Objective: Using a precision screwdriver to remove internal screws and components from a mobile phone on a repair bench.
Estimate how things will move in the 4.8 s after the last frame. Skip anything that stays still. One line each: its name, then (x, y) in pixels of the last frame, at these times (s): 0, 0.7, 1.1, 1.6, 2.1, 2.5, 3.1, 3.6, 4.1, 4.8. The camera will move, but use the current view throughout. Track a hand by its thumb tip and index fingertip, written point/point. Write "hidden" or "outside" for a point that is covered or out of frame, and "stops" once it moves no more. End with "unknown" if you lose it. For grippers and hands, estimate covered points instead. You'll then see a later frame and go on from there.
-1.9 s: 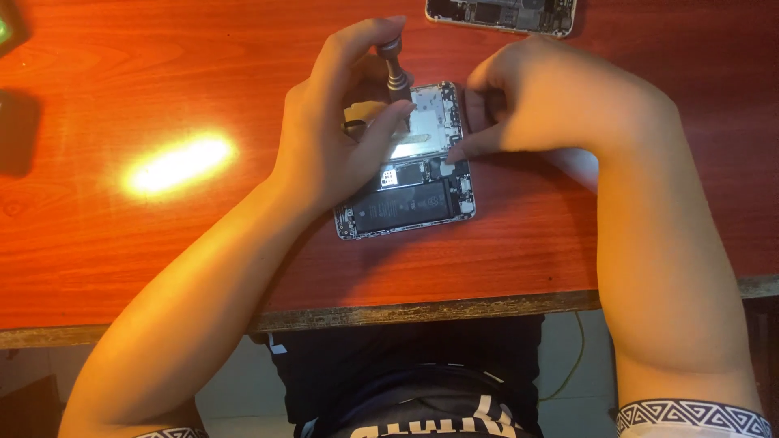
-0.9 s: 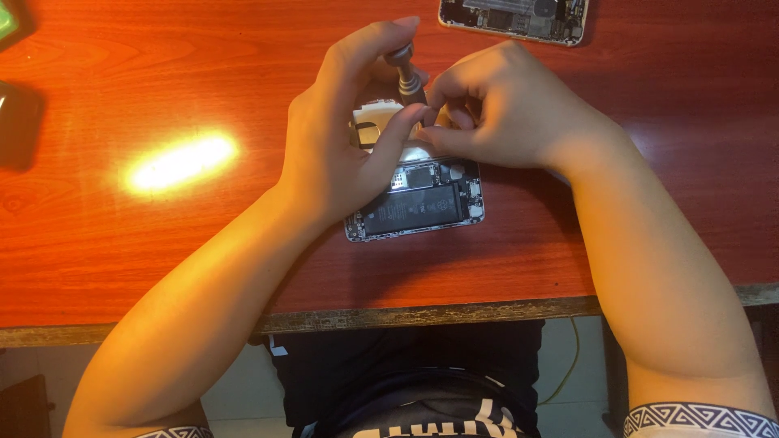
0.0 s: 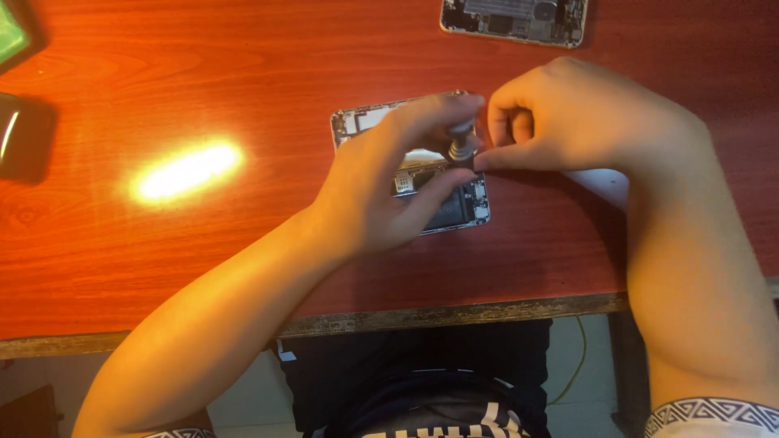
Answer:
dark gray metal precision screwdriver: (460, 151) (495, 192) (494, 194) (487, 183) (480, 171) (475, 162) (394, 77) (392, 74) (409, 85) (411, 89)
left hand: (466, 171)/(464, 104) (484, 213)/(517, 160) (482, 213)/(517, 162) (543, 241)/(544, 246) (512, 207)/(530, 237) (478, 180)/(494, 146) (404, 103)/(384, 30) (405, 97)/(381, 33) (417, 101)/(398, 40) (422, 105)/(397, 42)
right hand: (480, 164)/(506, 158) (519, 158)/(513, 157) (519, 161)/(511, 159) (508, 177)/(513, 159) (508, 175)/(513, 160) (487, 173)/(519, 160) (454, 146)/(469, 133) (434, 151)/(436, 126) (413, 137)/(422, 136) (416, 147)/(417, 125)

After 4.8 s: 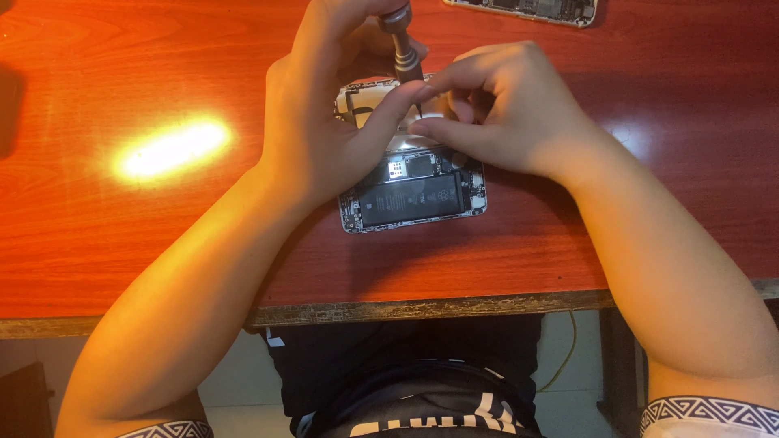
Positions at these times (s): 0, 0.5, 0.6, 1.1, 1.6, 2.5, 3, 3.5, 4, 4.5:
dark gray metal precision screwdriver: (408, 64) (431, 99) (432, 99) (450, 116) (454, 122) hidden hidden hidden hidden (365, 18)
left hand: (420, 83)/(393, 8) (443, 131)/(436, 44) (443, 132)/(436, 47) (464, 145)/(456, 64) (471, 151)/(465, 71) (494, 158)/(479, 170) (490, 155)/(479, 173) (497, 161)/(506, 180) (489, 160)/(485, 174) (374, 46)/outside
right hand: (413, 130)/(415, 106) (466, 150)/(500, 141) (461, 159)/(498, 143) (459, 156)/(497, 144) (459, 155)/(499, 146) (482, 154)/(498, 149) (484, 153)/(518, 145) (497, 154)/(508, 152) (491, 155)/(514, 144) (469, 144)/(510, 138)

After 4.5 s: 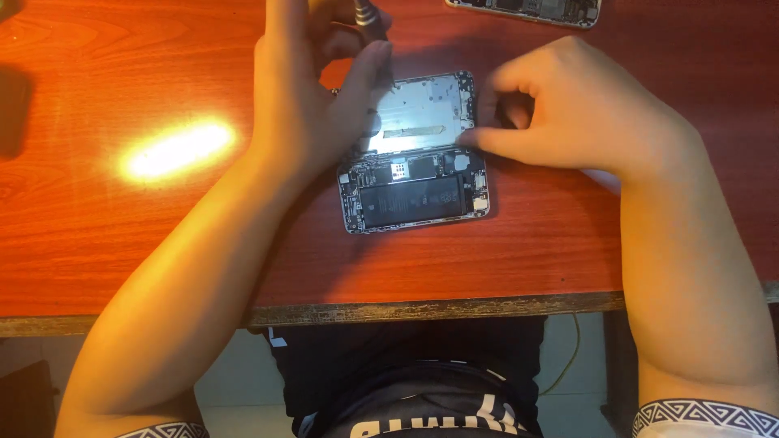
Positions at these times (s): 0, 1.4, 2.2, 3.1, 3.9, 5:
dark gray metal precision screwdriver: (369, 21) (412, 72) (416, 73) (437, 105) hidden (454, 128)
left hand: (378, 48)/(353, 0) (421, 99)/(398, 18) (432, 97)/(408, 23) (441, 142)/(442, 52) (452, 129)/(442, 143) (454, 148)/(472, 101)
right hand: (472, 145)/(513, 139) (417, 144)/(434, 135) (419, 139)/(440, 133) (476, 157)/(504, 136) (472, 158)/(501, 141) (475, 156)/(500, 141)

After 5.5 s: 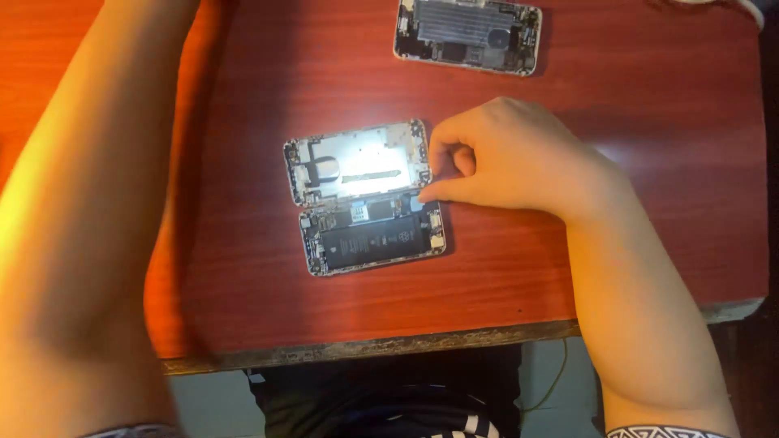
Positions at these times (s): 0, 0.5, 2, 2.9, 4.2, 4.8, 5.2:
silver-gray metal precision screwdriver: hidden hidden hidden (313, 160) (338, 132) (333, 131) (333, 153)
right hand: (426, 200)/(450, 184) (424, 201)/(453, 187) (423, 192)/(444, 178) (374, 192)/(382, 182) (375, 164)/(380, 149) (370, 170)/(376, 154) (413, 167)/(430, 160)

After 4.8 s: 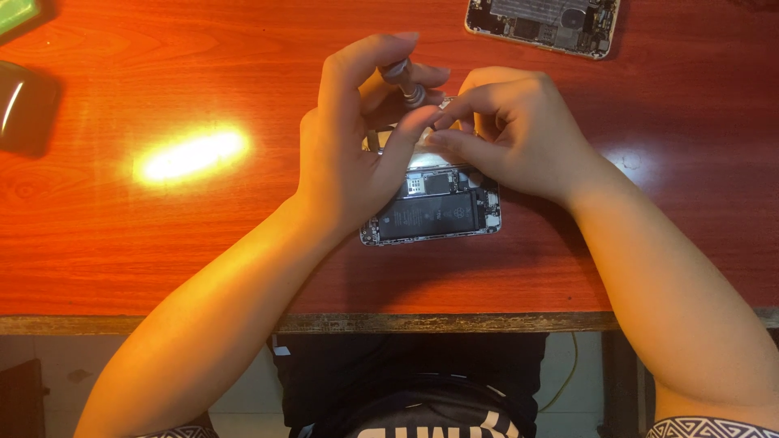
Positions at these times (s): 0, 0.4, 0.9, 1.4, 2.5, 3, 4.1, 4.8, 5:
silver-gray metal precision screwdriver: (414, 92) (407, 117) (422, 135) (432, 156) hidden hidden (444, 72) (457, 72) (462, 76)
left hand: (432, 112)/(404, 49) (430, 130)/(399, 59) (441, 152)/(430, 84) (454, 171)/(452, 135) (466, 173)/(447, 171) (464, 174)/(449, 175) (385, 87)/(376, 55) (403, 90)/(392, 72) (409, 99)/(394, 82)
right hand: (428, 144)/(434, 129) (470, 146)/(488, 140) (488, 176)/(523, 156) (482, 174)/(521, 158) (483, 172)/(515, 159) (483, 173)/(514, 160) (504, 85)/(511, 70) (509, 59)/(517, 71) (523, 37)/(522, 94)

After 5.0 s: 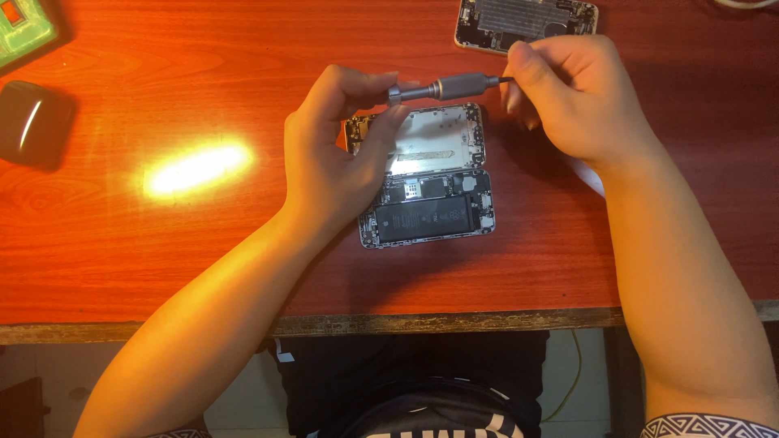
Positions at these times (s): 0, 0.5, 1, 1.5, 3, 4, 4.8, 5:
silver-gray metal precision screwdriver: (450, 88) (458, 95) (458, 112) (457, 110) (441, 85) (446, 88) (449, 95) (451, 100)
left hand: (402, 109)/(387, 94) (410, 114)/(397, 95) (417, 123)/(408, 106) (414, 127)/(400, 115) (388, 104)/(374, 98) (395, 110)/(379, 104) (399, 118)/(384, 110) (404, 122)/(388, 113)
right hand: (506, 50)/(508, 103) (504, 55)/(492, 105) (494, 73)/(487, 116) (504, 59)/(473, 92) (501, 55)/(499, 80) (482, 84)/(487, 76) (484, 78)/(470, 83) (466, 105)/(464, 86)

